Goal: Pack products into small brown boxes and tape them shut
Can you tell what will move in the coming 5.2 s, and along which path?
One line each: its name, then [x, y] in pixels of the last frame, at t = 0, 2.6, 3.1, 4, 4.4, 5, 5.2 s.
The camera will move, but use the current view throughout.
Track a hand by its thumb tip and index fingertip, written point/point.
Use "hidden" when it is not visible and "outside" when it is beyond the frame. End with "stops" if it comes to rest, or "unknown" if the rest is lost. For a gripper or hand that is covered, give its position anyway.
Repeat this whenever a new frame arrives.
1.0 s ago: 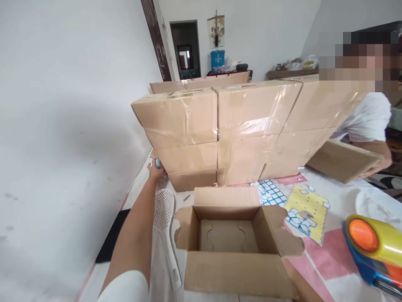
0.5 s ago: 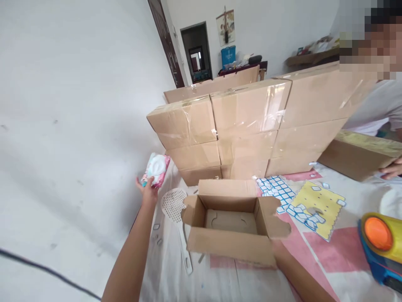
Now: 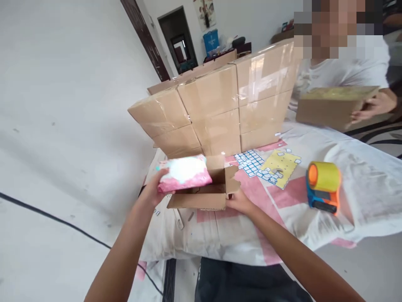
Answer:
brown box with yellowish tape: [201, 190] [214, 193] [213, 190] [213, 196] stops
orange and blue tape dispenser: [323, 186] [323, 186] [323, 186] [310, 210] [295, 225] [338, 255] [355, 267]
right hand: [218, 202]/[221, 194] [245, 207]/[242, 171] [243, 198]/[240, 182] [324, 205]/[307, 199] [339, 241]/[308, 236] unknown

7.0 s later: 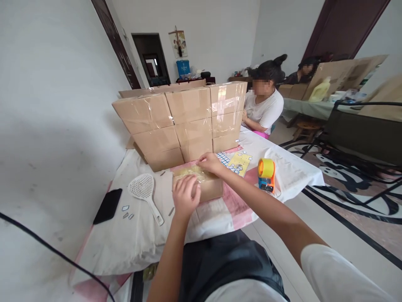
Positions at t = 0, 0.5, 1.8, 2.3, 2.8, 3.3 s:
brown box with yellowish tape: [199, 184] [198, 184] [189, 195] stops
strip of clear tape: [195, 172] [197, 174] [193, 191] [193, 195] stops
small white label sticker: [237, 141] [237, 141] [237, 141] [237, 141] [240, 134] [225, 189]
left hand: [195, 188]/[195, 182] [202, 193]/[203, 185] [168, 198]/[173, 194] [167, 198]/[170, 195] [166, 197]/[168, 193] [166, 195]/[172, 191]
right hand: [196, 164]/[198, 166] [208, 163]/[212, 155] [242, 157]/[244, 153] unknown

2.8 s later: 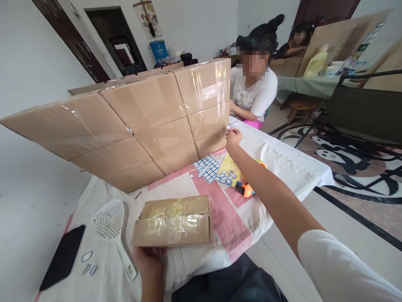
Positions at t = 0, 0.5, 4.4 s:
brown box with yellowish tape: [174, 222] [172, 220] [235, 133]
small white label sticker: [229, 129] [213, 214] hidden
right hand: [229, 127]/[228, 127] [215, 216]/[216, 214] [211, 154]/[213, 157]

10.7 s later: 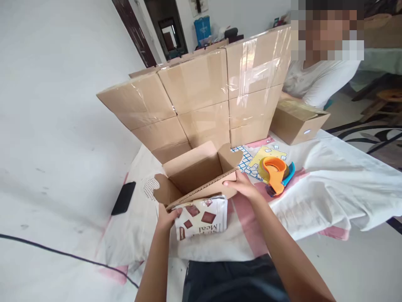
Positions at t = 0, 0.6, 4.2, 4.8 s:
plain small brown box: [198, 174] [201, 170] [200, 182] [200, 177]
white snack pouch with brown squares: [201, 218] [197, 218] [201, 183] [201, 183]
left hand: [181, 205]/[176, 194] [177, 207]/[178, 210] unknown
right hand: [221, 182]/[224, 159] [217, 179]/[221, 161] [220, 185]/[216, 176] [223, 179]/[223, 158]

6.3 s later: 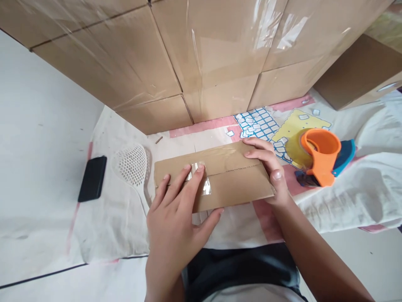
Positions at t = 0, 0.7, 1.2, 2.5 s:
plain small brown box: [212, 176] [214, 184] [215, 191] [209, 210]
left hand: [217, 206]/[204, 171] [227, 203]/[225, 170] [238, 200]/[234, 167] [262, 202]/[259, 173]

